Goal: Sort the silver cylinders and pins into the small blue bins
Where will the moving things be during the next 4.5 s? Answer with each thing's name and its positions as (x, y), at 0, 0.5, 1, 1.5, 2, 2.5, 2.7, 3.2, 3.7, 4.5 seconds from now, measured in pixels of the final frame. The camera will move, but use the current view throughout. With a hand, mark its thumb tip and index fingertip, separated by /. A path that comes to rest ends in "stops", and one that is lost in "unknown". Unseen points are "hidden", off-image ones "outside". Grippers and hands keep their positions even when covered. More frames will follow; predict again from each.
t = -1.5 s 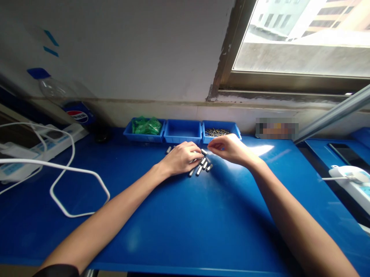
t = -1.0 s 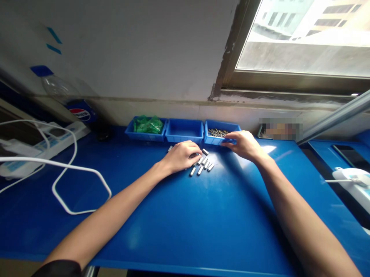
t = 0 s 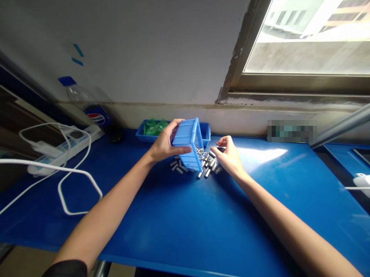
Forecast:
small blue plastic bin: (190, 144) (186, 145) (194, 144) (199, 142) (209, 139) (228, 127) (228, 136) stops
bunch of metal pins: (200, 154) (200, 158) (200, 160) stops
left hand: (194, 153)/(188, 123) (192, 154)/(187, 124) (202, 151)/(195, 118) (213, 145)/(198, 114) (185, 107)/(194, 110) (200, 142)/(203, 139) (200, 143)/(203, 139) (200, 143)/(203, 139) (197, 143)/(203, 139) (165, 144)/(168, 148)
right hand: (213, 147)/(219, 144) (203, 156)/(206, 155) (210, 152)/(208, 150) (208, 155)/(207, 143) (223, 139)/(222, 142) (228, 137)/(230, 138) (226, 145)/(227, 146) (219, 145)/(219, 140) (218, 144)/(215, 140) (173, 142)/(169, 137)

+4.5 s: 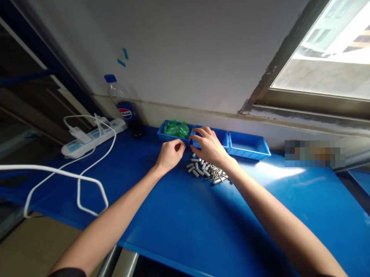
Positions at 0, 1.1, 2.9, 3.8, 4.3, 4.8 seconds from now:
small blue plastic bin: (175, 133) (185, 134) (169, 124) (176, 131) stops
bunch of green plastic bags: (176, 129) (197, 134) (202, 164) stops
left hand: (184, 145)/(186, 149) (204, 153)/(197, 138) unknown
right hand: (192, 145)/(188, 139) (195, 158)/(195, 134) (181, 140)/(180, 139) (244, 141)/(239, 142) (253, 157)/(258, 173) (244, 160)/(253, 173)

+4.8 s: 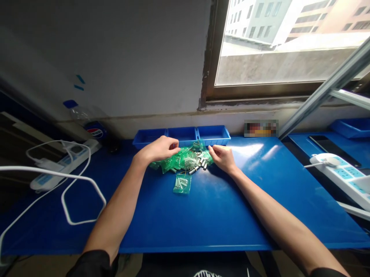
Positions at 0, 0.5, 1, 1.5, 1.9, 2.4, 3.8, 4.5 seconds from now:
small green bag of parts: hidden hidden (211, 158) (208, 155) (206, 152) (203, 151) hidden hidden
small green bag of parts: hidden hidden hidden hidden hidden hidden (191, 139) (181, 137)
left hand: (182, 150)/(174, 155) (183, 154)/(175, 157) (183, 155)/(176, 158) (185, 155)/(179, 158) (187, 155)/(185, 157) (201, 153)/(198, 157) (187, 143)/(187, 140) (178, 139)/(176, 141)
right hand: (210, 148)/(218, 157) (208, 150)/(217, 159) (214, 163)/(207, 155) (213, 155)/(209, 153) (214, 151)/(210, 150) (205, 152)/(210, 152) (194, 137)/(198, 137) (193, 140)/(195, 138)

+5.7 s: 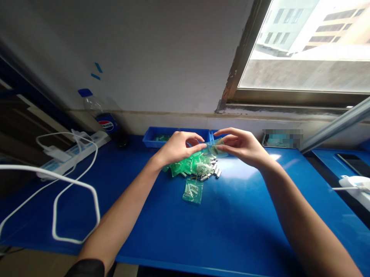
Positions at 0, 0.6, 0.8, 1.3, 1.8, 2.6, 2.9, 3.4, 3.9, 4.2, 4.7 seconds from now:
small green bag of parts: hidden (204, 169) (204, 169) (204, 167) (210, 152) hidden hidden hidden hidden hidden hidden
small green bag of parts: hidden hidden hidden hidden hidden hidden hidden (201, 158) (204, 146) (203, 145) hidden
left hand: (208, 147)/(205, 145) (207, 147)/(201, 149) (203, 146)/(200, 147) (180, 137)/(177, 135) (208, 154)/(205, 154) (173, 131)/(168, 132) (187, 138)/(184, 139) (190, 139)/(189, 140) (203, 151)/(201, 146) (203, 151)/(199, 147) unknown
right hand: (217, 148)/(214, 138) (210, 148)/(211, 143) (209, 150)/(209, 145) (205, 165)/(214, 161) (214, 150)/(218, 145) (207, 158)/(199, 153) (206, 158)/(196, 155) (205, 154)/(200, 153) (212, 144)/(213, 138) (211, 145)/(214, 138) (199, 158)/(191, 151)

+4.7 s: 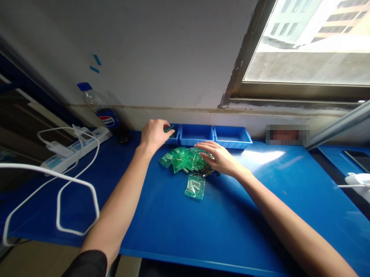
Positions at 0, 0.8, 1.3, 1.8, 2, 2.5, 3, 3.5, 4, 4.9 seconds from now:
small green bag of parts: (195, 187) (195, 187) (195, 187) (195, 187) (195, 187) (195, 187) (195, 187) (195, 184) (209, 155) (175, 134)
small green bag of parts: (200, 156) (201, 143) (191, 137) hidden hidden hidden hidden hidden hidden hidden
right hand: (201, 155)/(193, 147) (206, 146)/(206, 141) (204, 147)/(204, 142) (202, 154)/(202, 150) (202, 162)/(202, 152) (206, 164)/(213, 160) (200, 193)/(203, 178) (203, 184)/(206, 182) (214, 163)/(217, 153) (209, 163)/(199, 157)

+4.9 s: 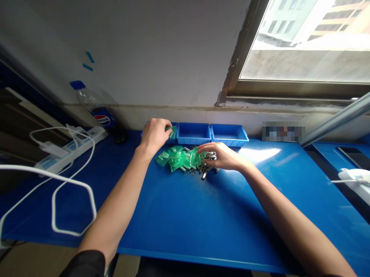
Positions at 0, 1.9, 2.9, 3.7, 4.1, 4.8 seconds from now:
small green bag of parts: hidden (193, 159) (194, 159) (204, 146) (173, 127) hidden
left hand: (172, 130)/(173, 128) (182, 132)/(180, 130) (193, 140)/(192, 141) (202, 146)/(200, 147) (172, 126)/(172, 127) (181, 155)/(182, 150)
right hand: (206, 161)/(196, 155) (195, 158)/(196, 150) (196, 161)/(193, 152) (207, 142)/(207, 132) (197, 152)/(195, 147) (194, 165)/(188, 157)

